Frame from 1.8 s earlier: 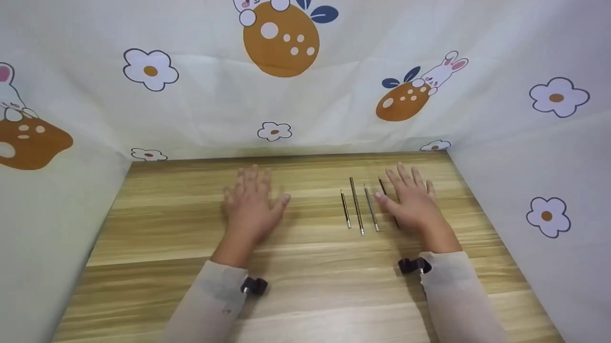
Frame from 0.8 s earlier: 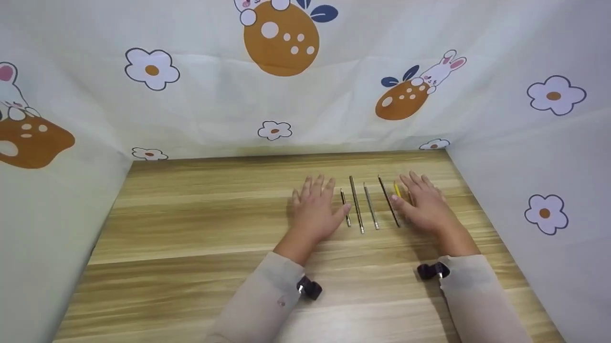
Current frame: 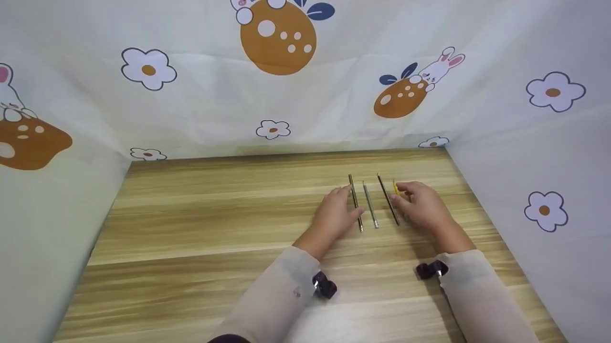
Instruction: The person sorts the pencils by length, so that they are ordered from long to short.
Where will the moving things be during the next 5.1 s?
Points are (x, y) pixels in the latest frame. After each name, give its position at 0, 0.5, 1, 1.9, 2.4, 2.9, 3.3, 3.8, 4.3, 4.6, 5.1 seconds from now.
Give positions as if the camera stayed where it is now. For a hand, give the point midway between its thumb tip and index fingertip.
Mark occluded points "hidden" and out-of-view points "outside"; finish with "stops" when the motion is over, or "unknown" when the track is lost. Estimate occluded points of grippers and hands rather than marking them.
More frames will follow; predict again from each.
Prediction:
long black striped pencil with eraser: (355, 203) (355, 203) (356, 202) (358, 202) (362, 196) (362, 193) (358, 191) (344, 189) (324, 184) (314, 181) (297, 180)
black striped pencil without eraser: (388, 199) (388, 199) (388, 200) (387, 199) (388, 198) (389, 196) (388, 194) (375, 189) (353, 183) (340, 181) (322, 181)
left hand: (353, 200) (355, 198) (357, 211) (358, 211) (359, 202) (359, 197) (357, 195) (342, 191) (321, 188) (310, 186) (295, 185)
right hand: (391, 193) (387, 195) (385, 203) (388, 204) (387, 203) (386, 201) (385, 200) (374, 196) (350, 191) (337, 190) (320, 190)

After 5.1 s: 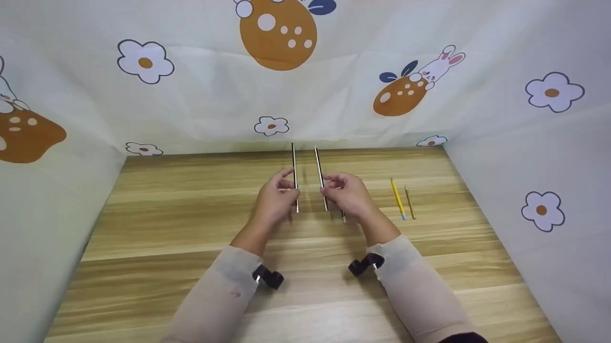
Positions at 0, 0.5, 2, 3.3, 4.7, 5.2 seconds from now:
long black striped pencil with eraser: (295, 177) (276, 177) (211, 182) (181, 196) stops
black striped pencil without eraser: (321, 178) (295, 178) (248, 184) (205, 187) (171, 193) (168, 198)
left hand: (293, 182) (273, 183) (208, 187) (178, 202) stops
right hand: (318, 187) (295, 188) (254, 193) (224, 196) (194, 202) (193, 207)

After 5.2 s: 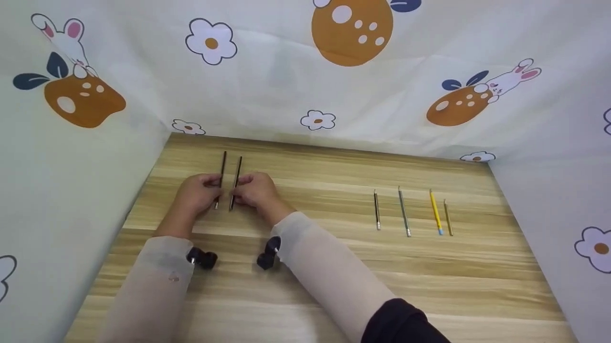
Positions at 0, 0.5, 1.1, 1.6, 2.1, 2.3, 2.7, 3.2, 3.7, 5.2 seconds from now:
left hand: (217, 185) (217, 186) (217, 186) (217, 185) (217, 185) (216, 186) (215, 184) (221, 176) (254, 177) (350, 195)
right hand: (230, 191) (230, 192) (230, 192) (231, 193) (232, 193) (231, 193) (232, 190) (250, 183) (279, 182) (394, 195)

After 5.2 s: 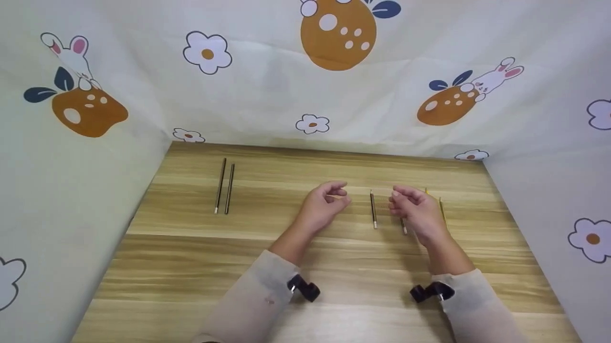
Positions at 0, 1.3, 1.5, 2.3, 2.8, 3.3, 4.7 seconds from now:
gray-blue pencil: (402, 219) (402, 219) (402, 219) (401, 210) (406, 211) (409, 214) (403, 197)
yellow pencil with blue eraser: (426, 191) (426, 191) (426, 191) (426, 191) (433, 210) (434, 210) (434, 205)
left hand: (345, 195) (402, 213) (403, 212) (402, 215) (396, 220) (399, 222) (397, 212)
right hand: (389, 194) (438, 206) (435, 207) (429, 209) stops

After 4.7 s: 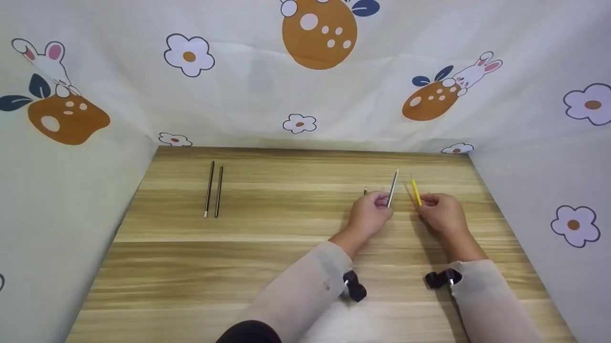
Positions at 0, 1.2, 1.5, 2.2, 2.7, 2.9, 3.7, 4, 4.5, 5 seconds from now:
gray-blue pencil: (391, 192) (354, 178) (345, 176) (323, 174) (307, 171) (303, 171) (275, 174) (266, 176) (250, 180) (244, 188)
yellow pencil with blue eraser: (419, 199) (401, 186) (387, 183) (359, 178) (340, 176) (334, 176) (305, 175) (299, 174) (291, 175) (287, 177)
left hand: (387, 207) (350, 190) (341, 187) (319, 183) (303, 181) (300, 181) (273, 182) (264, 184) (247, 188) (240, 192)
right hand: (416, 206) (397, 191) (384, 190) (356, 185) (336, 183) (331, 183) (301, 182) (295, 182) (288, 183) (284, 185)

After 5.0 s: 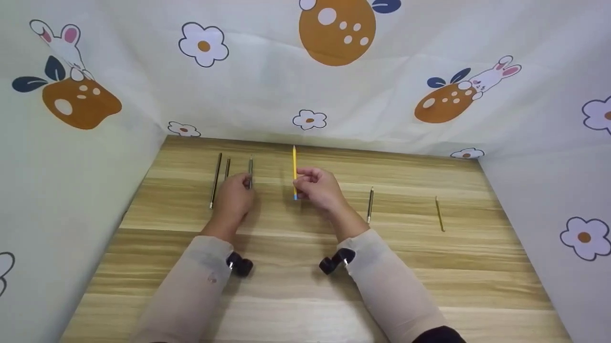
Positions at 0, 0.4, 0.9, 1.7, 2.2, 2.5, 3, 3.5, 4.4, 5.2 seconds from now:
yellow pencil with blue eraser: (295, 172) (290, 174) (287, 178) (270, 184) (261, 183) stops
left hand: (247, 185) (245, 184) (243, 185) (241, 186) (240, 187) (239, 187) (238, 188) (238, 188) (252, 184) (284, 186)
right hand: (291, 180) (288, 182) (284, 185) (266, 190) (257, 189) (254, 190) (252, 194) (252, 194) (268, 191) (311, 183)

